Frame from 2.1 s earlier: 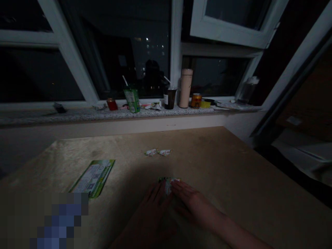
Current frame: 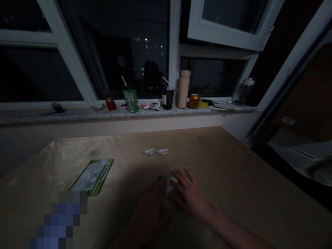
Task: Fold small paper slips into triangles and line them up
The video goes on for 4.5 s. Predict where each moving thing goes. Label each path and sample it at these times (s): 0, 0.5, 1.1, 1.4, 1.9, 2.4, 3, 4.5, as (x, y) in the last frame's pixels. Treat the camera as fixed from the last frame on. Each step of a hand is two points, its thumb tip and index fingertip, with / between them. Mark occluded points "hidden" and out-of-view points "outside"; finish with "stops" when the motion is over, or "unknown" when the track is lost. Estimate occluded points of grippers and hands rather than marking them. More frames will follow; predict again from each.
left hand: (171, 211)/(168, 184) (171, 209)/(171, 184) (172, 209)/(170, 184) (172, 209)/(169, 183) (173, 209)/(170, 185) (172, 207)/(165, 184) (170, 213)/(167, 186) (160, 192)/(160, 181)
right hand: (173, 197)/(169, 183) (175, 195)/(170, 183) (177, 191)/(174, 183) (177, 192)/(174, 181) (174, 205)/(166, 186) (172, 201)/(166, 186) (172, 203)/(163, 188) (172, 195)/(174, 191)

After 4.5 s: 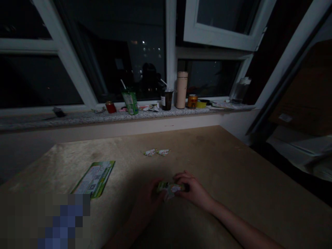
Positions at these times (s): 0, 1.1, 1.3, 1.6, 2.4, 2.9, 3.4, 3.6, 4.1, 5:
left hand: (162, 191)/(162, 181) (160, 201)/(168, 191) (162, 199)/(167, 191) (164, 197)/(166, 190) (163, 193)/(161, 190) (163, 192)/(161, 191) (169, 204)/(170, 190) (180, 230)/(172, 199) (181, 234)/(169, 197) (179, 231)/(170, 192)
right hand: (174, 194)/(176, 191) (178, 195)/(174, 193) (175, 197)/(175, 192) (175, 197)/(175, 191) (168, 193)/(170, 190) (165, 190)/(169, 190) (166, 190)/(169, 190) (165, 190)/(169, 190) (163, 189)/(170, 190) (173, 188)/(177, 184)

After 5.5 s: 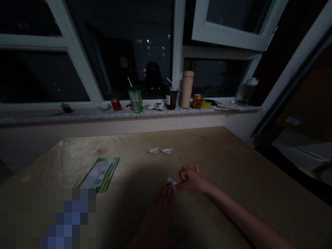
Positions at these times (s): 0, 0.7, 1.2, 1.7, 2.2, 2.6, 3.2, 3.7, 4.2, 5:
left hand: (183, 232)/(176, 189) (184, 230)/(178, 189) (185, 227)/(179, 189) (184, 227)/(179, 189) (182, 224)/(176, 187) (180, 222)/(175, 187) (180, 231)/(175, 188) (175, 228)/(170, 191) (177, 226)/(171, 193) (168, 208)/(170, 192)
right hand: (178, 187)/(187, 183) (178, 190)/(187, 188) (180, 191)/(188, 188) (180, 192)/(189, 188) (180, 191)/(189, 188) (177, 192)/(185, 187) (175, 193)/(183, 188) (176, 193)/(183, 189) (174, 195)/(183, 189) (181, 193)/(181, 188)

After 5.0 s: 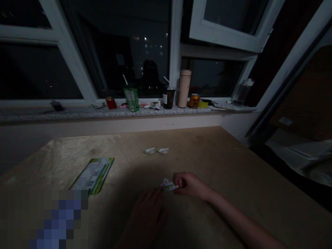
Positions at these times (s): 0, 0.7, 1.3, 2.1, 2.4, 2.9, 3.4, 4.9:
left hand: (164, 208)/(166, 193) (158, 194)/(161, 182) (156, 194)/(162, 181) (157, 201)/(170, 194) (165, 211)/(176, 196) (166, 220)/(176, 196) (175, 232)/(178, 195) (179, 234)/(176, 199)
right hand: (177, 194)/(177, 188) (176, 189)/(172, 185) (175, 188)/(172, 184) (177, 191)/(172, 185) (177, 191)/(177, 184) (178, 189)/(181, 185) (178, 186)/(179, 182) (185, 208)/(174, 195)

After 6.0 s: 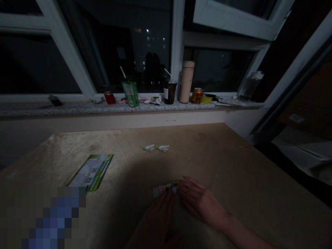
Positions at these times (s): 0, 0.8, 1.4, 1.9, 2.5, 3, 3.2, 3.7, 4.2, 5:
green and white folded paper slip: (167, 189) (166, 189) (167, 188) (169, 191) (164, 189) (156, 194) (156, 193) (155, 191) (163, 187) (163, 188)
left hand: (176, 234)/(177, 197) (175, 235)/(176, 198) (175, 234)/(177, 197) (159, 198)/(165, 191) (147, 198)/(161, 190) (147, 199)/(158, 190) (151, 199)/(158, 193) (154, 196)/(156, 191) stops
right hand: (183, 200)/(173, 194) (182, 198)/(172, 192) (182, 198)/(173, 192) (182, 198)/(174, 191) (169, 206)/(168, 201) (155, 206)/(157, 193) (156, 200)/(158, 194) (157, 198)/(157, 193) (165, 204)/(159, 199) (164, 210)/(157, 203)

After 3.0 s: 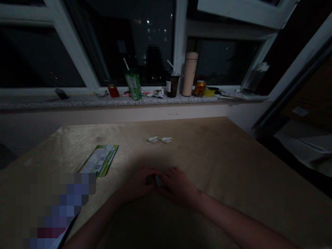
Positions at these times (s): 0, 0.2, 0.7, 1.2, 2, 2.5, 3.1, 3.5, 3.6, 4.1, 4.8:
green and white folded paper slip: (160, 181) (159, 180) (158, 178) (166, 175) (166, 176) (166, 178) (170, 179) (171, 182) (172, 182) (173, 183) (171, 179)
left hand: (152, 185)/(161, 177) (155, 185)/(161, 180) (158, 182)/(160, 178) (160, 180)/(162, 177) (158, 180)/(162, 178) (158, 179)/(163, 178) (161, 180)/(162, 176) (161, 182)/(168, 179) (161, 182)/(168, 181) (160, 186)/(168, 184) (159, 183)/(167, 181)
right hand: (159, 191)/(160, 180) (160, 186)/(161, 181) (160, 184)/(160, 180) (168, 190)/(162, 185) (167, 194)/(161, 189) (168, 193)/(159, 187) (180, 172)/(174, 171) (178, 175)/(177, 177) (179, 177)/(177, 179) (183, 186)/(177, 182) (179, 180)/(174, 180)

